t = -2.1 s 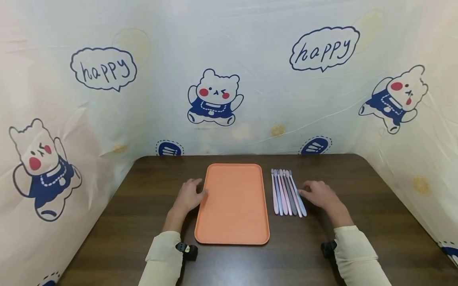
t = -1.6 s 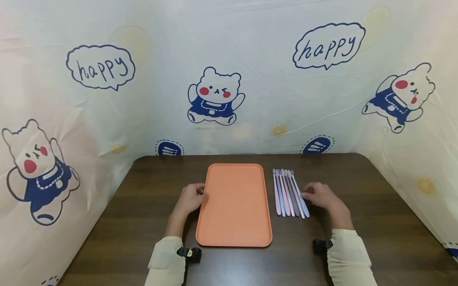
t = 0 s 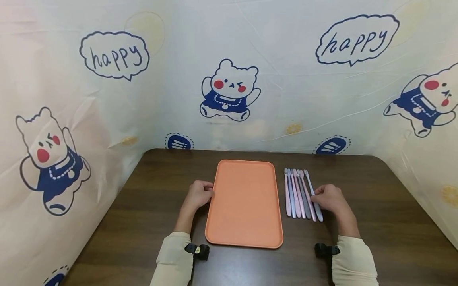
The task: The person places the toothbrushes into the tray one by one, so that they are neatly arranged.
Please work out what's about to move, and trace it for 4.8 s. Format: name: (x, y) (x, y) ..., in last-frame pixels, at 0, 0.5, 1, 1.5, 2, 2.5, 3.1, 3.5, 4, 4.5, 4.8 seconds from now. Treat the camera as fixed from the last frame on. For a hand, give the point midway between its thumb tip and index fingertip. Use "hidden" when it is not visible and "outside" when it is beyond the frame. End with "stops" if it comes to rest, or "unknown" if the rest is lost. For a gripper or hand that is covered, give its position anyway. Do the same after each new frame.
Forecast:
light blue toothbrush: (313, 196) (315, 191) (313, 185) (311, 184) (305, 184) (303, 183) (297, 183) (289, 182) (283, 182) (276, 181) (272, 181)
right hand: (308, 199) (311, 193) (309, 188) (306, 186) (300, 185) (298, 184) (292, 184) (283, 183) (277, 182) (270, 181) (265, 180)

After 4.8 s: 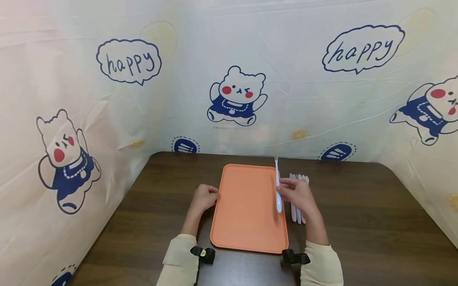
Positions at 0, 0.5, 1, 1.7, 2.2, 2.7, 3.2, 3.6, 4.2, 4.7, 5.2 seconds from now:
light blue toothbrush: (278, 185) (271, 183) (265, 181) (261, 179) (255, 181) (246, 183) (239, 192) (235, 195) (231, 194) stops
right hand: (271, 185) (265, 183) (259, 181) (255, 179) (249, 181) (240, 184) (233, 192) (229, 197) (223, 196) stops

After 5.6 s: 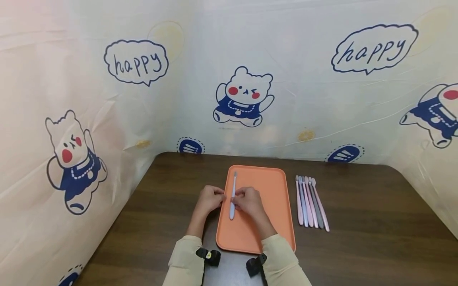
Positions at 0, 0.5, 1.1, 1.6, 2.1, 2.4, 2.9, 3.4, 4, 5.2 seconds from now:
right hand: (226, 198) (229, 195) (241, 189) (252, 188) (256, 187) (260, 187) (277, 185) (297, 187) (313, 191) (319, 207)

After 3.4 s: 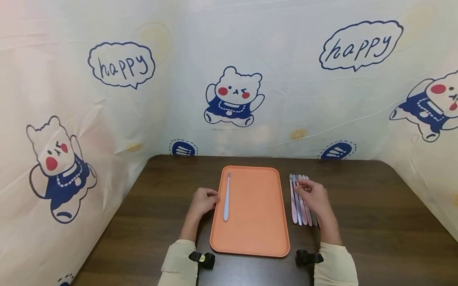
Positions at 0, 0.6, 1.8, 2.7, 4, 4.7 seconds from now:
pink toothbrush: (314, 203) (314, 203) (315, 203) (318, 202) (317, 192) (311, 187)
right hand: (290, 186) (306, 189) (312, 205) (313, 206) (311, 196) (305, 188)

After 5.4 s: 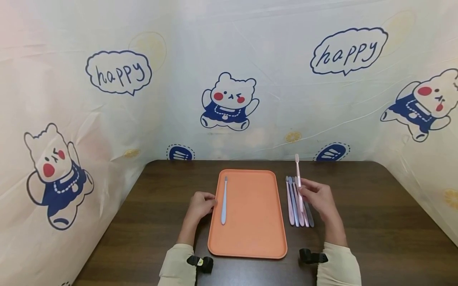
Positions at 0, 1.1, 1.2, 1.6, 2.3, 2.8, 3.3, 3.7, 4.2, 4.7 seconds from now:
pink toothbrush: (299, 184) (286, 182) (285, 182) (278, 183) (265, 186) (261, 187) (257, 188) (254, 189) (249, 190) (245, 192)
right hand: (294, 184) (281, 184) (280, 184) (272, 185) (260, 188) (256, 189) (252, 191) (248, 192) (242, 193) (238, 195)

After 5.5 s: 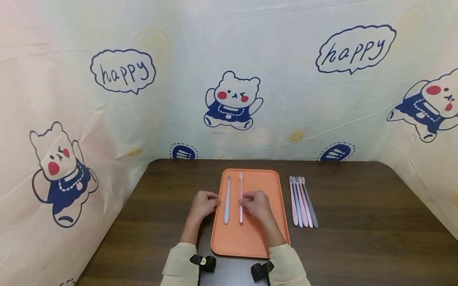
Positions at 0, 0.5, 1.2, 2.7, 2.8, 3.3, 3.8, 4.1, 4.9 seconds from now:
right hand: (234, 199) (232, 201) (230, 202) (234, 196) (235, 195) (244, 189) (255, 186) (264, 185) (287, 186)

